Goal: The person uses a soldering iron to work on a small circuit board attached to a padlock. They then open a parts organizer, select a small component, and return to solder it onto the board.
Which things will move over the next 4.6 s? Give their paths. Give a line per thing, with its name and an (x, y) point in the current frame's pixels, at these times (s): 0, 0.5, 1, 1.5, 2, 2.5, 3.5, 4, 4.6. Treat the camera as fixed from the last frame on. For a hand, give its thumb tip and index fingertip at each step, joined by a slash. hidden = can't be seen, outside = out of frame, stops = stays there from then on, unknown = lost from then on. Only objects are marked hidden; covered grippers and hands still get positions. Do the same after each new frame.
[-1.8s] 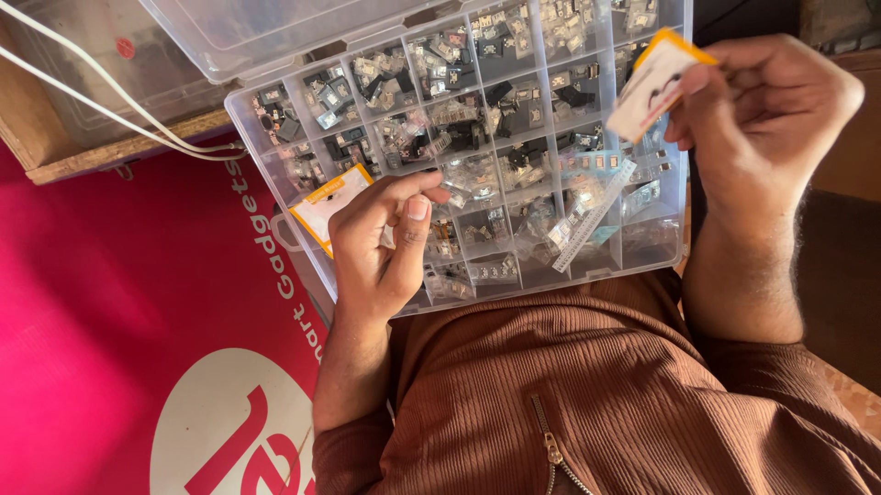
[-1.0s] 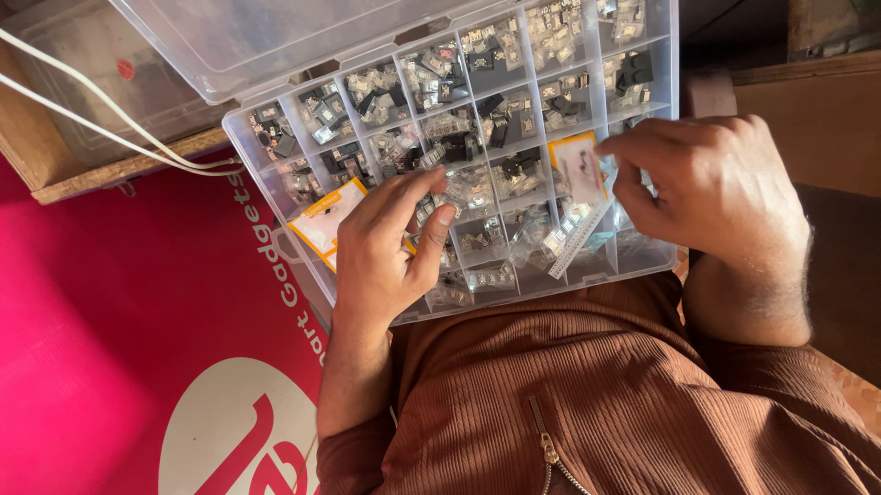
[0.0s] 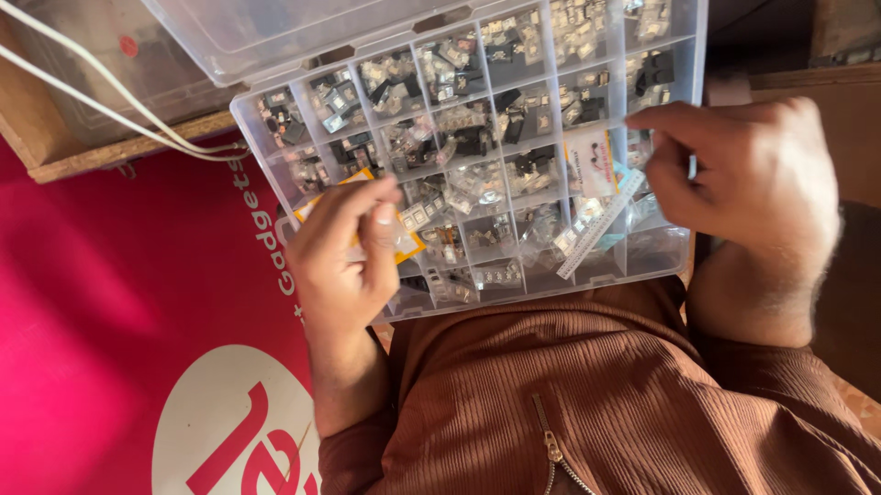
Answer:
tiny metal connector: hidden hidden hidden hidden (503, 227) (499, 223) (501, 215) (497, 202) hidden
left hand: (387, 198)/(386, 184) (417, 206)/(366, 166) (449, 120)/(448, 111) (465, 144)/(447, 138) (497, 241)/(490, 211) (484, 225)/(504, 206) (491, 227)/(509, 203) (481, 209)/(501, 185) (526, 211)/(535, 185)
right hand: (666, 139)/(642, 124) (660, 144)/(644, 125) (661, 148)/(635, 130) (656, 148)/(632, 134) (558, 215)/(562, 191) (508, 221)/(508, 199) (504, 212)/(519, 207) (519, 197)/(508, 190) (575, 121)/(488, 156)

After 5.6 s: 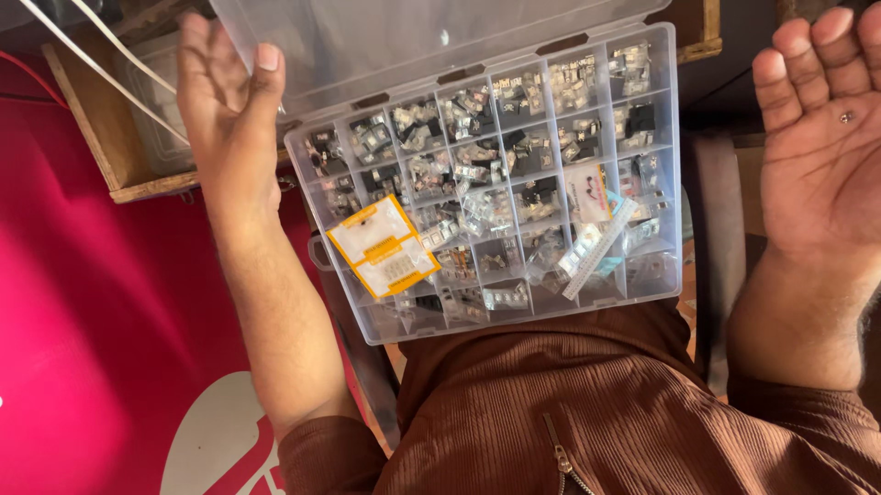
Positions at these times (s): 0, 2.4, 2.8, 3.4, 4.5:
clear plastic parts organizer box: (489, 193) (518, 207) (505, 188) (541, 124) (551, 64)
small white packet with yellow edge: (588, 191) (588, 191) (594, 171) (636, 132) hidden
left hand: (268, 64)/(196, 22) (311, 255)/(300, 212) (317, 323)/(317, 252) (382, 263)/(348, 219) (398, 230)/(351, 177)

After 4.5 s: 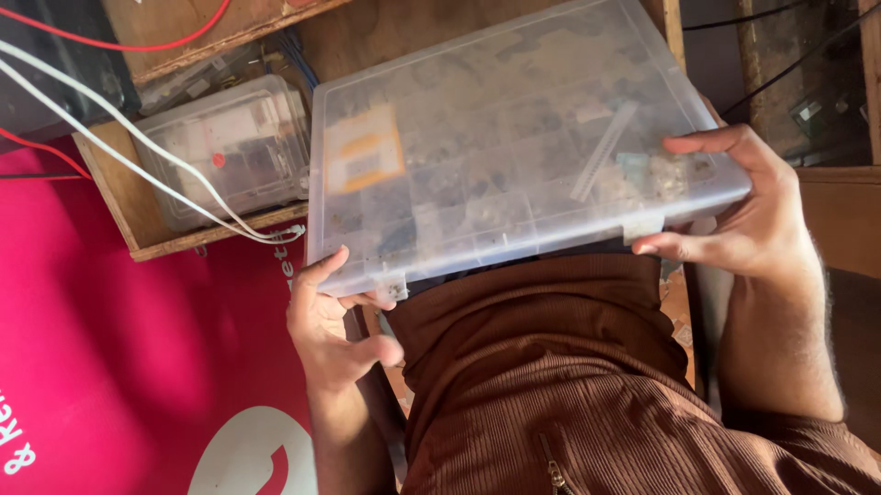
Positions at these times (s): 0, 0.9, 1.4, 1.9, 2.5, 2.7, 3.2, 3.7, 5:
clear plastic parts organizer box: (509, 158) (486, 32) outside stops
left hand: (390, 297)/(344, 253) (389, 127)/(339, 84) (379, 81)/(362, 98) outside outside outside outside outside outside
right hand: (654, 252)/(674, 153) (580, 100)/outside outside unknown

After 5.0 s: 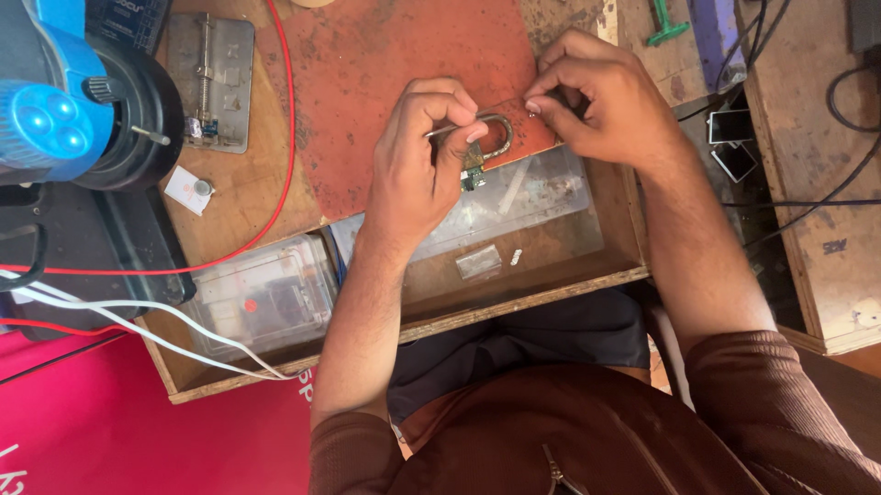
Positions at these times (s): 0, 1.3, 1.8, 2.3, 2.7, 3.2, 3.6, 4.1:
flux syringe with green plunger: (661, 11) (661, 11) (661, 11) (643, 35) (652, 64) stops
left hand: (481, 120)/(459, 113) (502, 132)/(486, 118) (498, 132)/(479, 124) (499, 133)/(480, 123) stops
right hand: (538, 104)/(536, 96) (637, 35)/(619, 34) unknown

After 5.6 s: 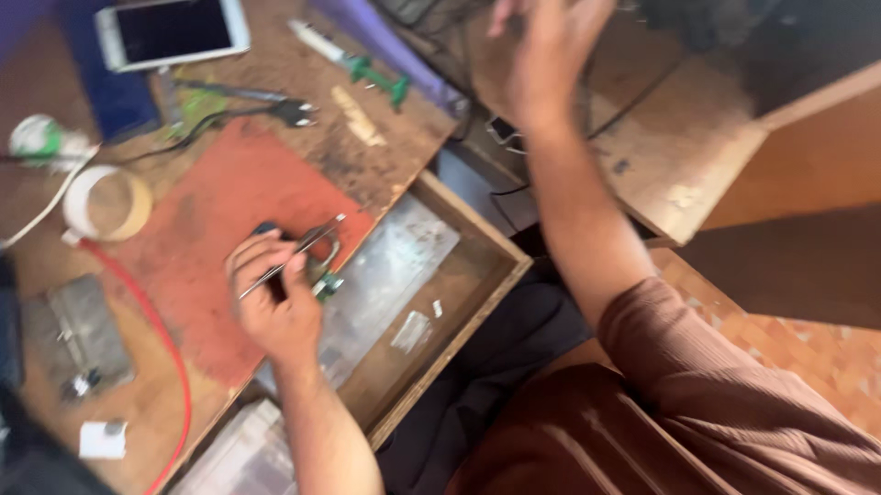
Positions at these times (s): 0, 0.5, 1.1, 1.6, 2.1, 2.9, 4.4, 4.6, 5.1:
tiny metal connector: (340, 217) (338, 219) (331, 218) (330, 218) (330, 219) (327, 222) (309, 234) stops
dark gray soldering iron: hidden hidden (562, 129) (562, 138) (566, 136) (532, 162) (438, 205) stops

